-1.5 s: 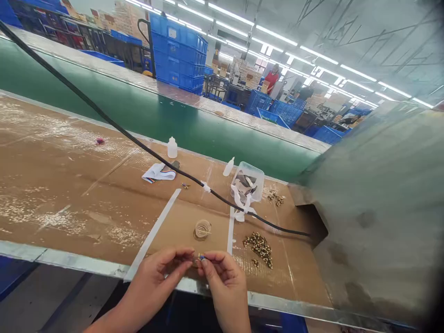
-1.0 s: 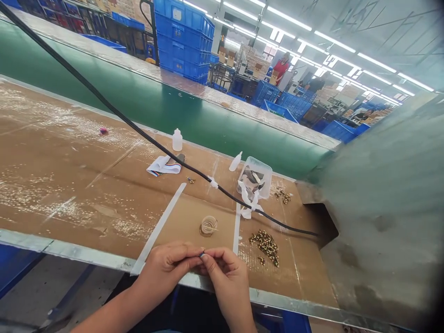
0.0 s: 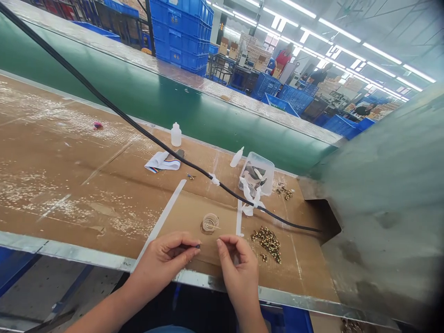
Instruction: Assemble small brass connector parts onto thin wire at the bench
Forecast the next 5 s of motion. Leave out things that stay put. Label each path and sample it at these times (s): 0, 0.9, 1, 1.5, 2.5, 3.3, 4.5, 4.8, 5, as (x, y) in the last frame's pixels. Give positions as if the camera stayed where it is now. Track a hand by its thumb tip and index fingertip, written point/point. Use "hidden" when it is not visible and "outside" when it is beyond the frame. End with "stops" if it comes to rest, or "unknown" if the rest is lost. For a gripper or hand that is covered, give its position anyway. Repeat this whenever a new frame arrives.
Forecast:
small dark blue-gray connector part: (198, 246) (198, 236) (197, 237) (197, 238) (197, 237) (196, 238) (200, 241) (200, 241) (207, 250)
thin wooden toothpick: (214, 226) (217, 227) (217, 231) (209, 235) (217, 224) (210, 237) (213, 225) stops
left hand: (196, 250)/(200, 246) (197, 241)/(199, 236) (196, 241)/(199, 236) (195, 242)/(199, 238) stops
right hand: (221, 243)/(218, 241) (229, 229)/(226, 234) (231, 233)/(228, 238) (223, 237)/(219, 241) (227, 227)/(224, 229) (225, 238)/(223, 245) (268, 252)/(263, 251) (274, 263)/(263, 255) (271, 261)/(262, 257)

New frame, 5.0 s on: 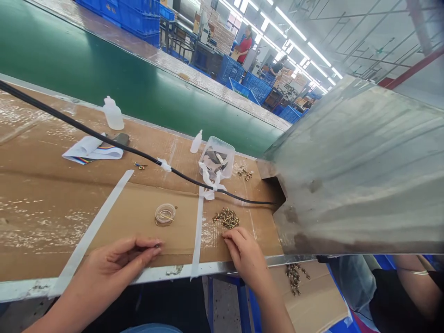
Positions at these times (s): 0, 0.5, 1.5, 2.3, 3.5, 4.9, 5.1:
small dark blue-gray connector part: (157, 246) (158, 247) (158, 248) (160, 248) (160, 251) (160, 263) (159, 264)
small brass connector cap: hidden (217, 234) (206, 240) (184, 245) (163, 250) (163, 259) (163, 261)
left hand: (158, 252)/(159, 247) (157, 254)/(159, 248) (157, 255)/(160, 250) (155, 255)/(160, 249) (155, 255)/(162, 253) (151, 262)/(161, 265) (150, 264)/(160, 267)
right hand: (229, 239)/(221, 237) (224, 233)/(218, 234) (204, 242)/(201, 235) (185, 246)/(184, 238) (165, 253)/(165, 257) (164, 261)/(164, 268) (163, 261)/(164, 268)

